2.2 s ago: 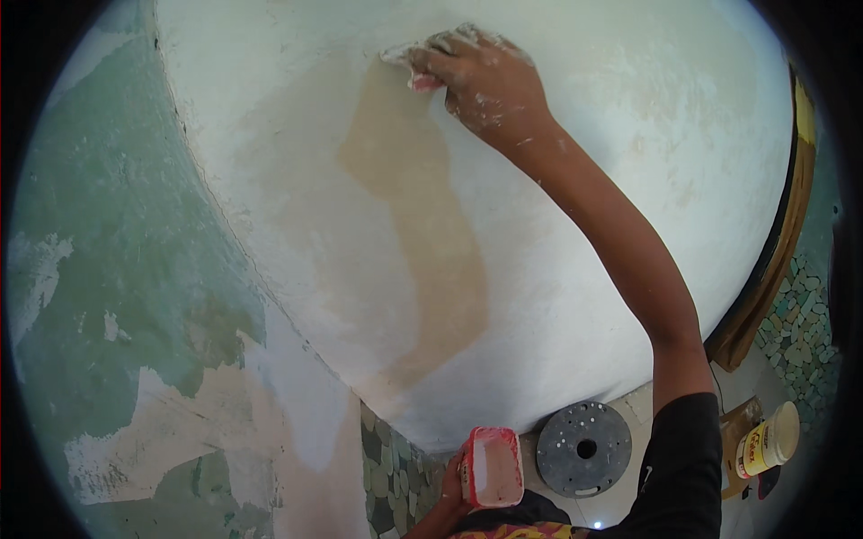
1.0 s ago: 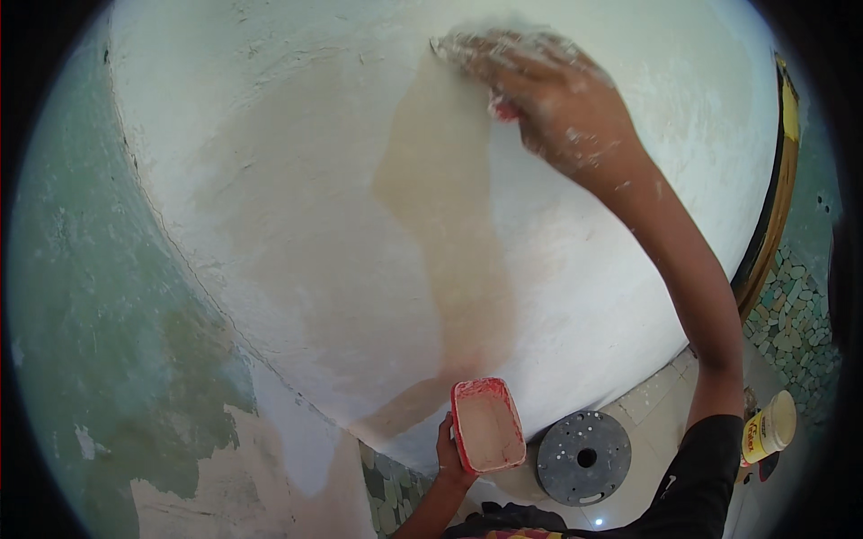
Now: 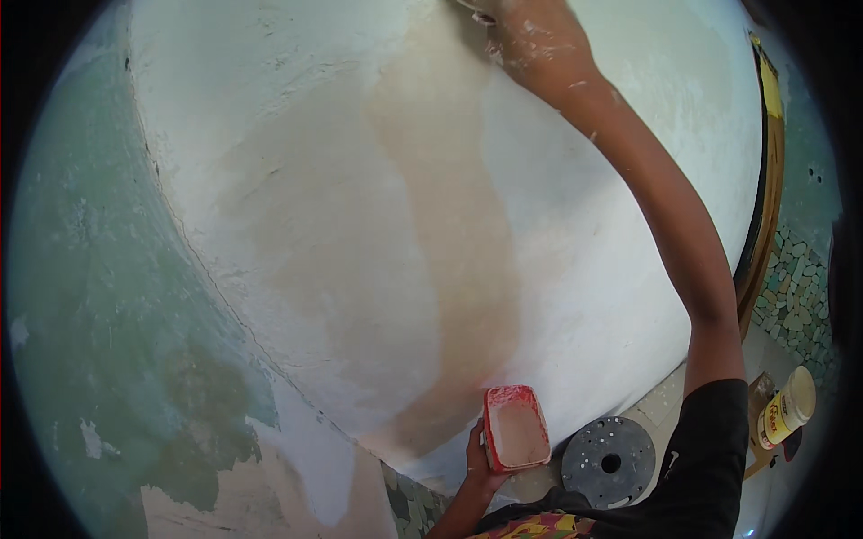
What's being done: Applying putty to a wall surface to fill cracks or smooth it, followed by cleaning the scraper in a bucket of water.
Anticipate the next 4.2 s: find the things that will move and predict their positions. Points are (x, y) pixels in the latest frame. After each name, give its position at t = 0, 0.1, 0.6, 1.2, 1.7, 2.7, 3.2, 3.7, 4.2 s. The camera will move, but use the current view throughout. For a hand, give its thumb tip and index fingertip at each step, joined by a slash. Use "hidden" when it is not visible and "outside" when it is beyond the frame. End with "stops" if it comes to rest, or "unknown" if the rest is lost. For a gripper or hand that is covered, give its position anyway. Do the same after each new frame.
red putty scraper: (479, 11) (441, 38) (461, 67) (516, 13) (520, 42) (509, 42) (512, 27) (539, 58) (604, 35)
left hand: (479, 420)/(506, 410) (475, 420)/(503, 410) (476, 423)/(504, 411) (484, 423)/(515, 412) (484, 425)/(515, 413) (483, 430)/(510, 419) (489, 430)/(513, 420) (492, 429)/(522, 418) (495, 431)/(525, 420)
right hand: (503, 37)/(456, 3) (473, 67)/(425, 37) (502, 87)/(455, 57) (567, 52)/(520, 15) (565, 69)/(516, 33) (560, 46)/(517, 27) (552, 43)/(511, 20) (558, 48)/(547, 44) (585, 28)/(571, 9)

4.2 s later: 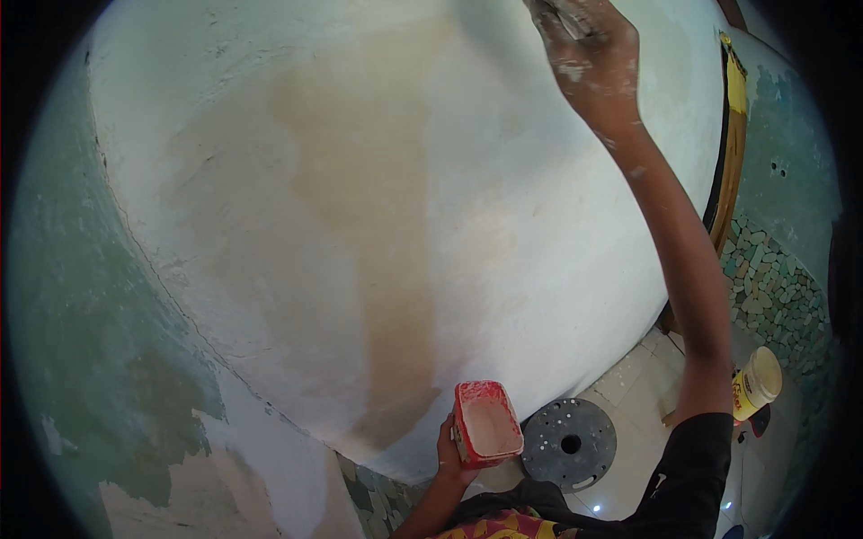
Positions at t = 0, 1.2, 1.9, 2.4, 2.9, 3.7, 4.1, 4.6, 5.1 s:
red putty scraper: (558, 16) (414, 58) (422, 18) (444, 21) (425, 18) (346, 16) outside (436, 30) (438, 144)
right hand: (539, 9)/outside (433, 87)/(418, 56) (430, 37)/(418, 7) (463, 33)/(448, 14) (443, 31)/outside (368, 34)/(360, 24) outside (417, 35)/(405, 11) (459, 163)/(447, 134)

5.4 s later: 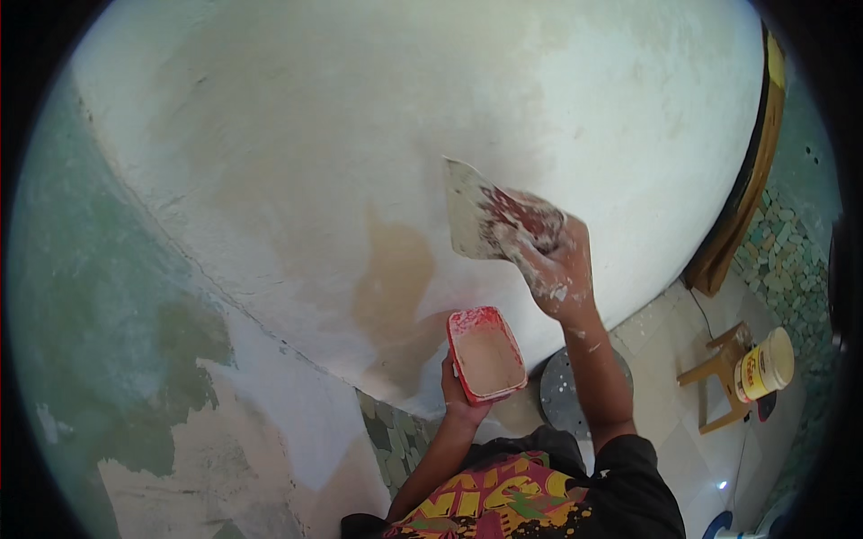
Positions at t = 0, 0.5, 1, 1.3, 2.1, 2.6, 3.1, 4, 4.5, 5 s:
red putty scraper: (494, 216) (558, 220) (532, 210) (528, 188) (525, 171) (515, 185) (499, 242) (537, 191) (511, 220) (536, 189)
red rectangular plastic tub: (485, 354) (481, 362) (474, 371) (468, 368) (475, 367) (480, 366) (477, 362) (471, 355) (476, 358) (489, 366)
left hand: (450, 352)/(481, 333) (447, 357)/(472, 338) (445, 366)/(466, 347) (441, 364)/(461, 344) (448, 362)/(467, 343) (450, 364)/(472, 345) unknown
right hand: (503, 228)/(496, 198) (564, 243)/(564, 215) (546, 236)/(532, 199) (533, 227)/(520, 184) (543, 207)/(514, 168) (535, 219)/(501, 184) (515, 257)/(487, 229) (567, 218)/(542, 184) (534, 234)/(511, 201) (542, 209)/(525, 175)

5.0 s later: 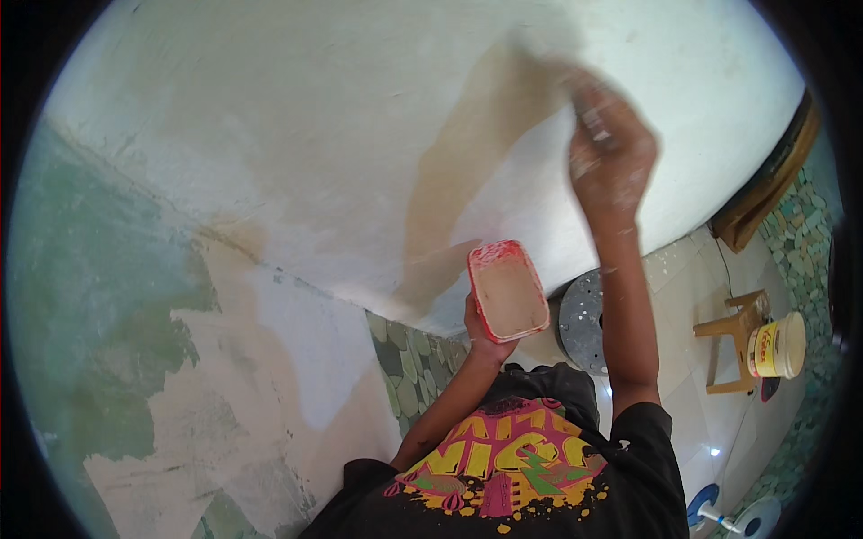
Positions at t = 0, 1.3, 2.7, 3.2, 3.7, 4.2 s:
red putty scraper: (573, 92) (437, 196) (424, 130) (416, 140) (406, 180) (411, 205)
red rectangular plastic tub: (507, 291) (501, 326) (505, 304) (524, 296) (523, 296) (527, 286)
left hand: (470, 289)/(496, 268) (479, 289)/(507, 269) (477, 287)/(504, 266) (478, 288)/(509, 270) (487, 294)/(511, 276) (478, 292)/(501, 269)
right hand: (580, 116)/(560, 72) (449, 234)/(409, 189) (436, 188)/(409, 128) (426, 193)/(402, 130) (414, 222)/(378, 179) (410, 244)/(378, 209)

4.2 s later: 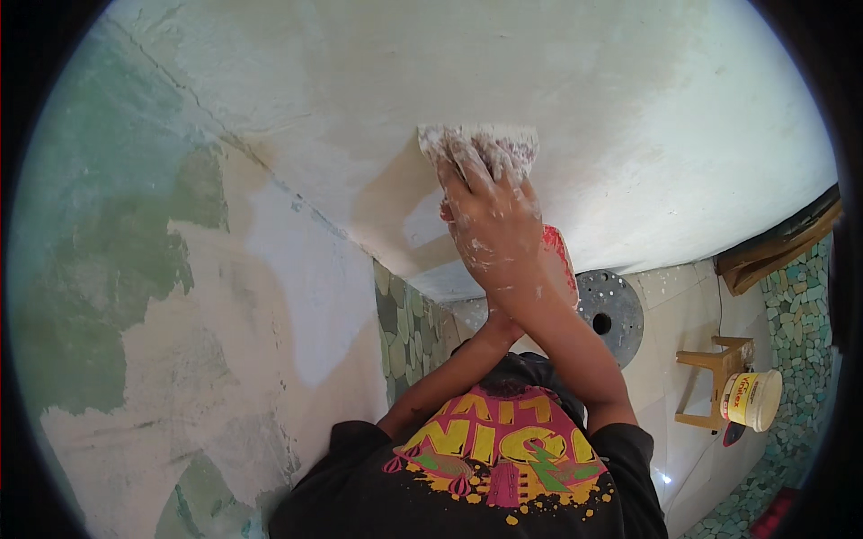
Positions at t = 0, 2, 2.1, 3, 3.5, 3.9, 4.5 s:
red putty scraper: (476, 155) (634, 322) (606, 322) (549, 301) (559, 302) (571, 290) (566, 281)
red rectangular plastic tub: (553, 269) (532, 286) (532, 284) (528, 286) (529, 285) (519, 274) (520, 274)
left hand: (503, 263)/(530, 246) (482, 248)/(535, 243) (482, 252)/(530, 242) (492, 262)/(525, 248) (497, 264)/(527, 247) (471, 260)/(505, 236) (477, 264)/(506, 240)
right hand: (462, 196)/(441, 149) (639, 332)/(655, 300) (611, 325)/(622, 292) (554, 308)/(550, 270) (559, 308)/(564, 278) (569, 304)/(585, 280) (561, 303)/(569, 283)

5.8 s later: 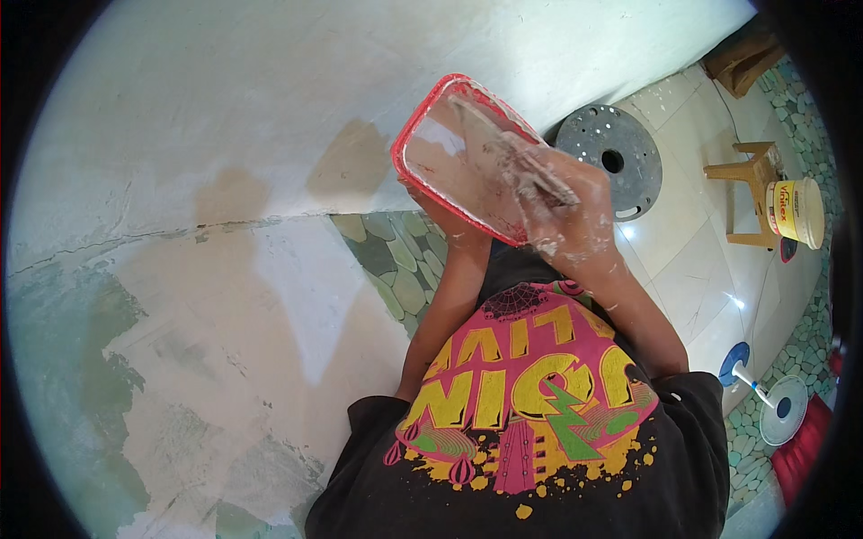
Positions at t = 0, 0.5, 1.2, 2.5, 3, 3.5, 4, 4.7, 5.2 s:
red putty scraper: (507, 154) (495, 138) (484, 199) (454, 143) (298, 86) (255, 186) (222, 189) (218, 189) (163, 202)
red rectangular plastic tub: (464, 159) (470, 163) (458, 180) (454, 145) (460, 152) (480, 148) stops
left hand: (420, 170)/(425, 141) (445, 171)/(442, 138) (421, 195)/(445, 168) (410, 168)/(419, 132) (412, 163)/(426, 133) (420, 168)/(419, 145) (424, 167)/(437, 139) stops
right hand: (522, 183)/(509, 144) (509, 174)/(506, 141) (520, 228)/(496, 187) (434, 172)/(421, 113) (314, 121)/(283, 104) (279, 207)/(267, 206) (254, 191)/(234, 200) (250, 192)/(223, 202) (207, 202)/(169, 199)

